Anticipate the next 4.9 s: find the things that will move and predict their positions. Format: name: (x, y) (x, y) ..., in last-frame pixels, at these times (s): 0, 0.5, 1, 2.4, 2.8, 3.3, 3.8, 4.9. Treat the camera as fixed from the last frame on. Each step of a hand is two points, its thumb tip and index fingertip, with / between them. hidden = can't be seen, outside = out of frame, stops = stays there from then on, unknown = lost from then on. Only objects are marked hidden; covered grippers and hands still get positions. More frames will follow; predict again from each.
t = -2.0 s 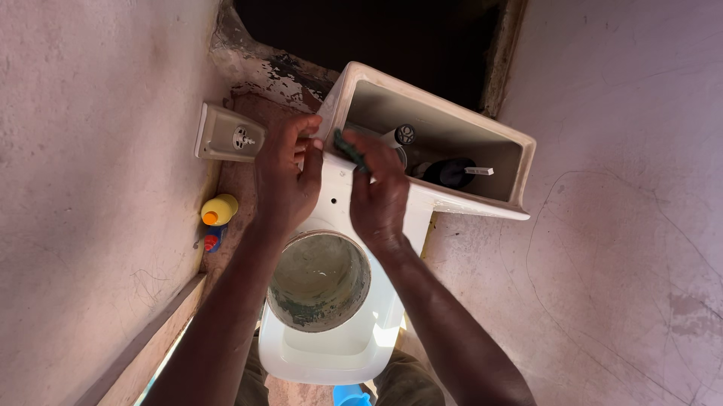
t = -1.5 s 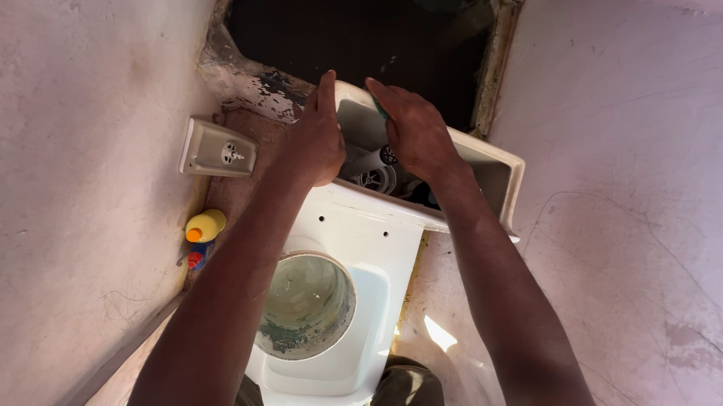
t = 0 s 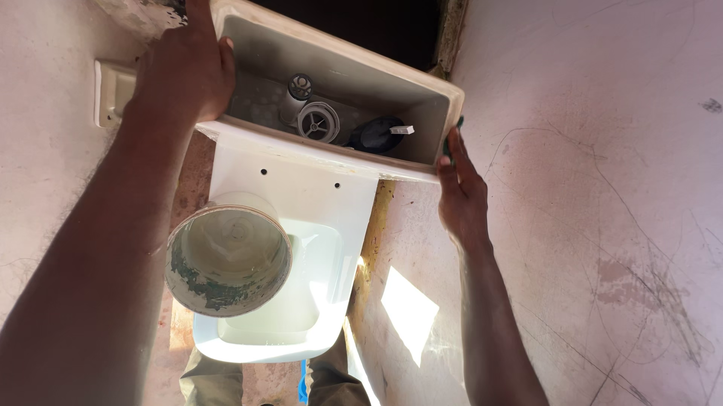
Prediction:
green scouring pad: (452, 138) (435, 186) (459, 163) (400, 125) (437, 181) (392, 165) (383, 148) (365, 194)
left hand: (225, 46)/outside (230, 47)/(194, 7) (235, 32)/(208, 30) (237, 119)/(232, 79) (295, 131)/(296, 89) (294, 131)/(315, 62) (302, 141)/(311, 64) (302, 143)/(277, 61)
right hand: (444, 155)/(454, 125) (457, 173)/(445, 149) (474, 185)/(459, 154) (414, 132)/(397, 109) (446, 210)/(435, 175) (403, 170)/(389, 151) (393, 154)/(380, 140) (343, 209)/(356, 190)

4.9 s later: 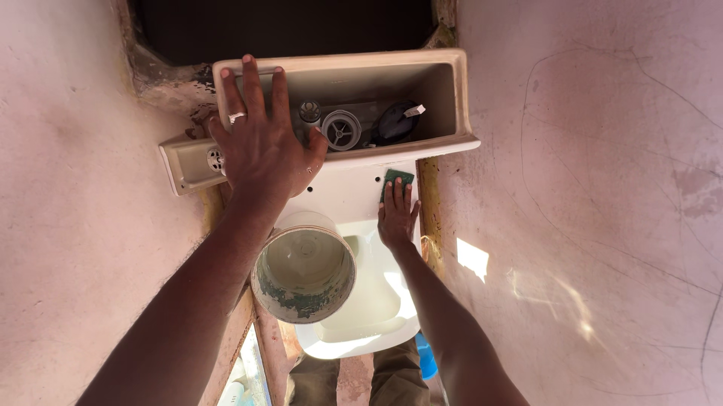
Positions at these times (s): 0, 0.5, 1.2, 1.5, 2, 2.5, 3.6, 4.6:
green scouring pad: (398, 183) (390, 211) (341, 252) (321, 269) (221, 171) (471, 161) (356, 175) (346, 290)
small paint-stained bucket: (303, 273) (303, 273) (303, 273) (303, 273) (303, 273) (303, 273) (313, 272) (345, 291)
left hand: (311, 135)/(271, 73) (310, 131)/(271, 66) (298, 249)/(303, 245) (295, 244)/(307, 239) (244, 190)/(248, 173) (259, 215)/(262, 200) (279, 262)/(271, 235) (303, 295)/(306, 261)
right hand: (381, 202)/(388, 181) (387, 215)/(392, 208) (314, 244)/(311, 231) (305, 252)/(311, 242) (242, 186)/(230, 172) (475, 161)/(490, 164) (363, 179)/(372, 178) (353, 297)/(352, 285)

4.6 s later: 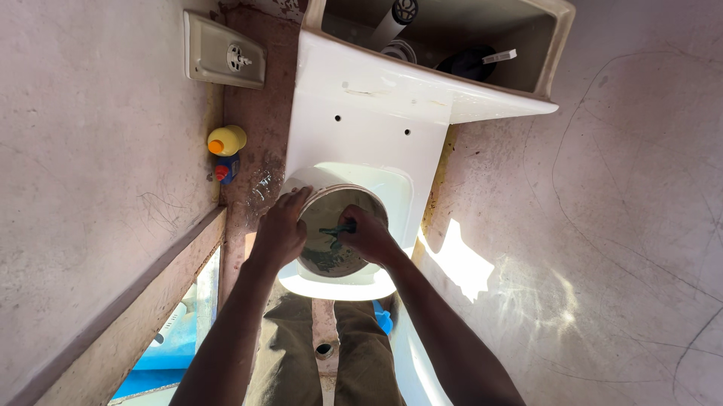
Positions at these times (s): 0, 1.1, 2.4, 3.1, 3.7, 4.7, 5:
green scouring pad: (338, 230) (485, 128) (454, 194) (451, 129) (428, 115) (422, 121) (447, 126)
small paint-stained bucket: (340, 229) (371, 246) (446, 204) stops
left hand: (296, 222)/(308, 187) (328, 258)/(332, 221) (418, 219)/(406, 182) (422, 182)/(414, 149) (347, 185)/(338, 160) (418, 227)/(400, 192) (424, 218)/(399, 178)
right hand: (344, 238)/(345, 227) (488, 128)/(498, 127) (446, 206)/(454, 202) (458, 127)/(460, 131) (435, 109)/(430, 111) (433, 110)/(428, 113) (458, 133)/(461, 129)

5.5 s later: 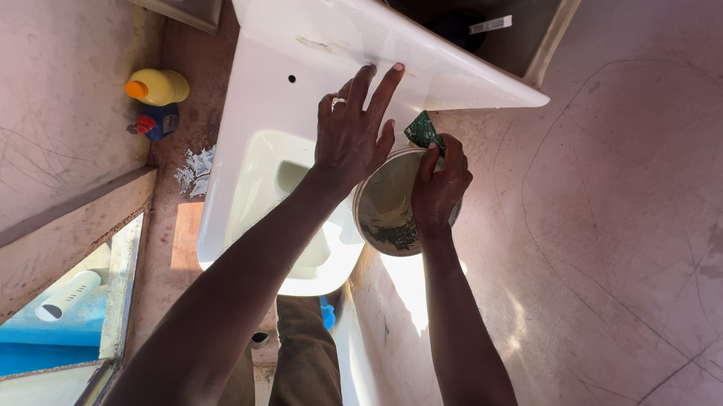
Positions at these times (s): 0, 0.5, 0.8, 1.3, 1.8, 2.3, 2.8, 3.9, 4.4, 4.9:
green scouring pad: (424, 131) (428, 130) (434, 117) (383, 95) (368, 78) (352, 74) (354, 78) (353, 71) (345, 71) (351, 75)
left hand: (387, 125)/(395, 67) (375, 128)/(401, 68) (371, 138)/(378, 74) (310, 170)/(293, 118) (315, 171)/(306, 125) (313, 171)/(304, 122) (304, 172)/(289, 116) (284, 167)/(280, 111) (289, 165)/(293, 121) (276, 165)/(281, 117)
right hand: (435, 144)/(436, 136) (438, 143)/(439, 135) (447, 122)/(444, 124) (404, 91)/(401, 87) (383, 64)/(377, 69) (377, 60)/(370, 63) (379, 63)/(372, 68) (372, 57)/(366, 57) (373, 58)/(365, 60) (384, 69)/(377, 70)

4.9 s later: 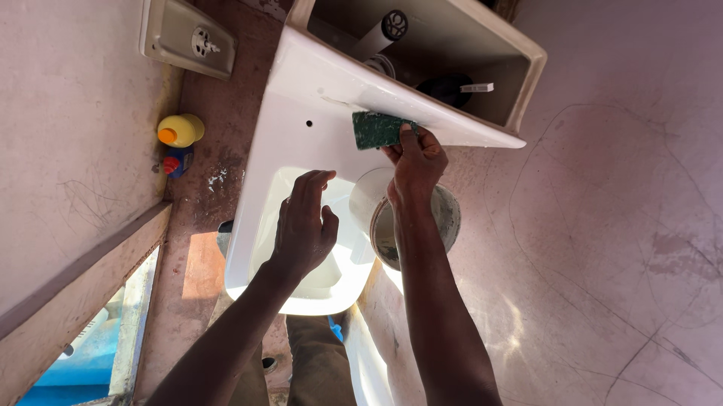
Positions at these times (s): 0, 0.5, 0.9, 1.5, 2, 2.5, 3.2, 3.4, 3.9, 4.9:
green scouring pad: (380, 130) (375, 136) (365, 120) (367, 119) (379, 128) (374, 125) (378, 125) (371, 122) (371, 121) (381, 130)
left hand: (324, 212)/(332, 174) (313, 85)/(292, 39) outside outside outside (364, 108)/outside (364, 109)/outside (367, 107)/outside (368, 105)/outside (369, 101)/outside
right hand: (408, 125)/(402, 125) (394, 126)/(387, 127) (394, 125)/(387, 125) (395, 127)/(388, 127) (400, 114)/(392, 113) (395, 114)/(388, 112) (398, 115)/(389, 114) (396, 113)/(388, 114) (400, 110)/(391, 111) (418, 134)/(412, 123)

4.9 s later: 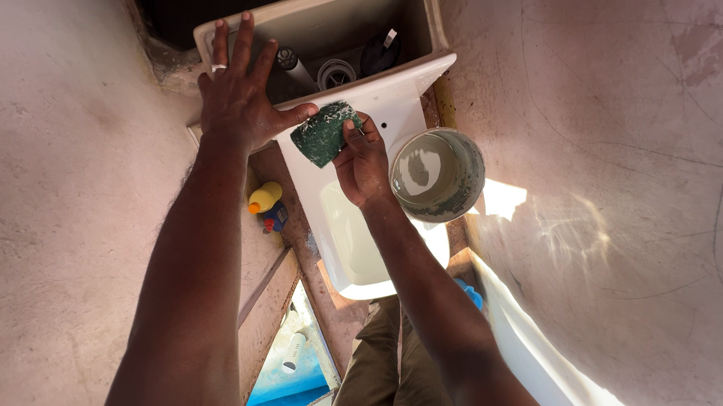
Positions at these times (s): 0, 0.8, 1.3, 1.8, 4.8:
green scouring pad: (324, 133) (405, 181) (411, 171) (408, 183) (398, 182)
right hand: (353, 121)/(346, 115) (408, 172)/(405, 166) (409, 172)/(411, 164) (408, 176)/(406, 167) (401, 170)/(402, 163)

